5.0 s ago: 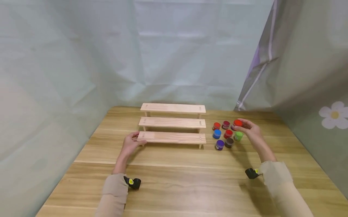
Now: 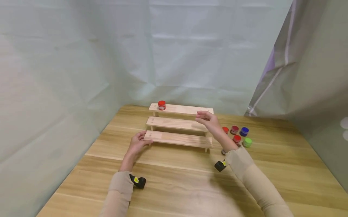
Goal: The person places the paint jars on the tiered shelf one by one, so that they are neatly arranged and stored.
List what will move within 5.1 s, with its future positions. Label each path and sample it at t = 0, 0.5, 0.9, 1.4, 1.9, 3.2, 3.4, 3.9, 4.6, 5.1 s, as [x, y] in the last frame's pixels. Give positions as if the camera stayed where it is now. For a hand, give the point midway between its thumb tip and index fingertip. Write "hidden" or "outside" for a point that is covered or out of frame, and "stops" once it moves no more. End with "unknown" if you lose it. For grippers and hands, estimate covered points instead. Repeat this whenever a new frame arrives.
right hand: [191, 115] [198, 119] [207, 121] [219, 126] [230, 130] [234, 143] [232, 143] stops

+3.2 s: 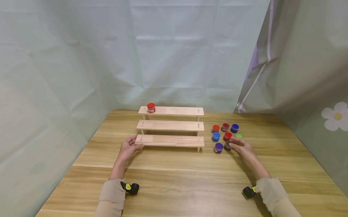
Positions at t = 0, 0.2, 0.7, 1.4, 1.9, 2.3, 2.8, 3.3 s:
brown-lidded paint jar: [228, 146] [228, 145] [228, 145] [228, 145] [228, 145] [229, 140] [224, 130] [210, 118]
right hand: [225, 140] [224, 140] [223, 143] [223, 143] [223, 143] [223, 137] [217, 127] [203, 116]

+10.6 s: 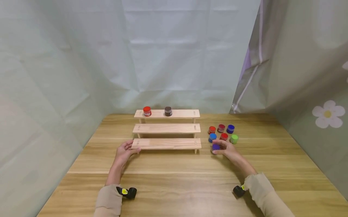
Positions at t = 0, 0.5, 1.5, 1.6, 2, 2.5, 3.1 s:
purple-lidded paint jar: [215, 148] [215, 148] [214, 130] [214, 126] [208, 118] [195, 113] [190, 111]
right hand: [207, 146] [207, 147] [207, 128] [207, 123] [200, 116] [187, 109] [182, 108]

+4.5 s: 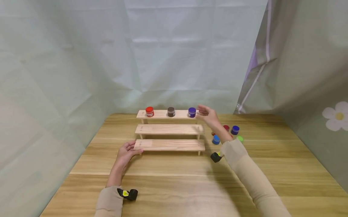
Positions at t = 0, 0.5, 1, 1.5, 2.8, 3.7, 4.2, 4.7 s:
right hand: [192, 110] [200, 113] [212, 117] [230, 122] [233, 137] [233, 137] [234, 136] [232, 131]

